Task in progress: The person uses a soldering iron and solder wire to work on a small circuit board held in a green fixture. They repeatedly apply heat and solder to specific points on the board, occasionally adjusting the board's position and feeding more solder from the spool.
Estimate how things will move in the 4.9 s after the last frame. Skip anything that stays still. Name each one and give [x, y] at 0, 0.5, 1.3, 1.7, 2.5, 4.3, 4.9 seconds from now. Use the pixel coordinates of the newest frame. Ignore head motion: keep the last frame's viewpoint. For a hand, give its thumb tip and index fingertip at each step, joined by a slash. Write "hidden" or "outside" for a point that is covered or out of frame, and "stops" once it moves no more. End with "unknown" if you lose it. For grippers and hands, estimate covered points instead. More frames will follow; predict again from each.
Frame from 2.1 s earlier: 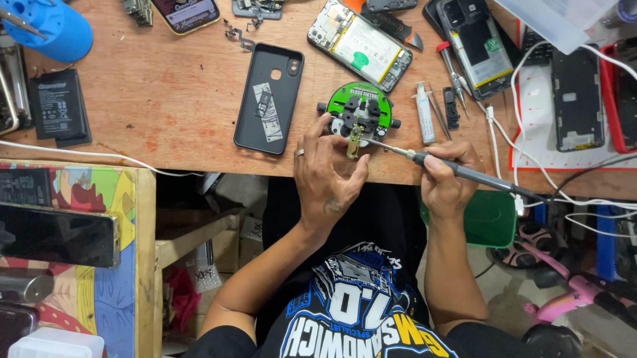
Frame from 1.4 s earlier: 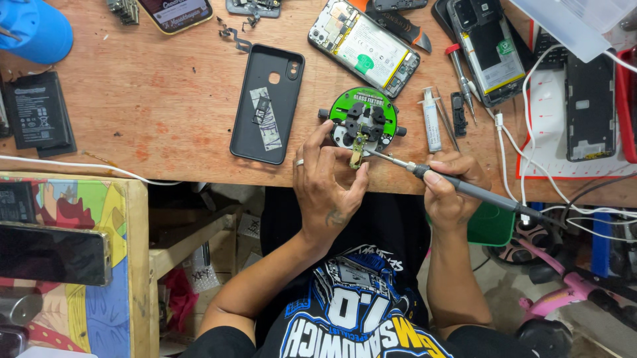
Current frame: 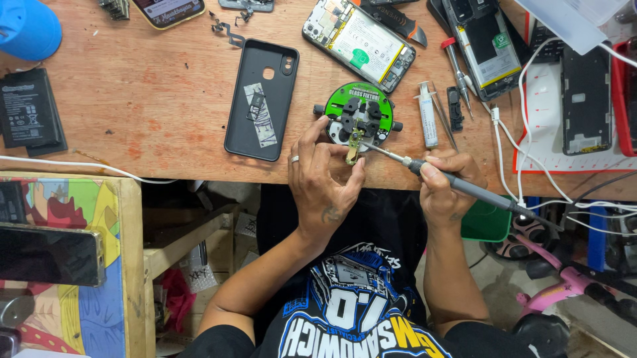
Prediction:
grey soldering iron: [456, 182] [456, 183] [455, 184] [454, 186] [454, 184] [484, 202] [482, 200]
right hand: [431, 169]/[436, 165] [431, 169]/[436, 165] [430, 170]/[434, 166] [429, 172]/[435, 168] [429, 171]/[436, 166] [472, 190]/[486, 182] [471, 191]/[483, 181]

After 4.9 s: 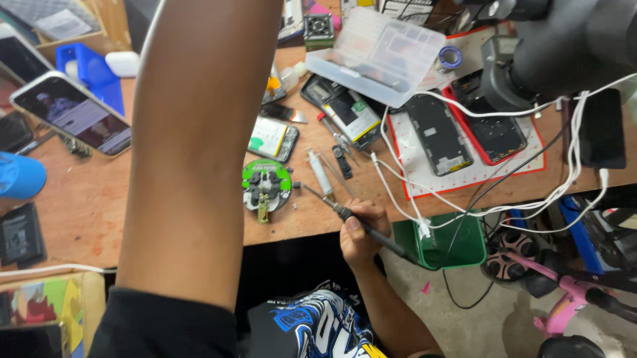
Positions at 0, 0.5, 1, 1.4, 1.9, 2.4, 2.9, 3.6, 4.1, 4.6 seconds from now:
grey soldering iron: [362, 226] [379, 215] [348, 210] [346, 208] [341, 214] [346, 205] [342, 211] [337, 216] stops
small solder wire spool with blue label: hidden [193, 159] [207, 194] [207, 193] [211, 192] [210, 195] stops
right hand: [351, 221]/[358, 211] [370, 206]/[377, 199] [334, 205]/[337, 190] [330, 203]/[337, 195] [324, 210]/[333, 203] [330, 203]/[338, 194] [327, 204]/[338, 200] [319, 205]/[332, 207] stops

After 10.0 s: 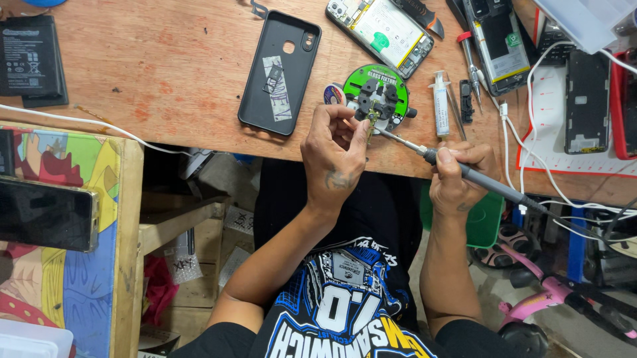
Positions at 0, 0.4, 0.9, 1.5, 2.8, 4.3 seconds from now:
left hand: [368, 121]/[354, 115] [368, 121]/[354, 116] [367, 121]/[353, 116] [367, 122]/[353, 115] [365, 131]/[353, 109] [371, 118]/[355, 97]
right hand: [446, 152]/[458, 157] [445, 152]/[458, 159] [445, 152]/[458, 158] [444, 150]/[457, 157] [443, 150]/[457, 158] [463, 149]/[472, 157]

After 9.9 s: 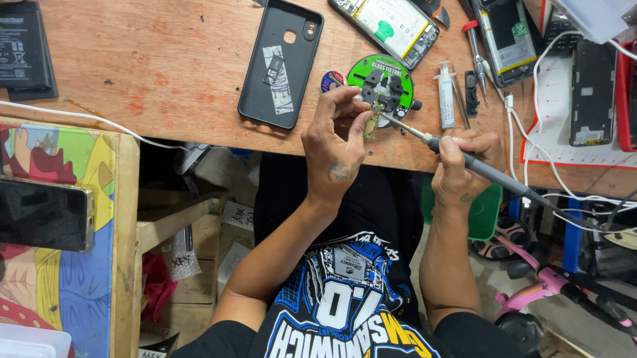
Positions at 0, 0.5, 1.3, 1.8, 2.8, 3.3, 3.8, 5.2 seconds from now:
left hand: [369, 112]/[357, 91] [369, 114]/[358, 92] [371, 121]/[358, 92] [371, 123]/[357, 95] [371, 128]/[358, 98] stops

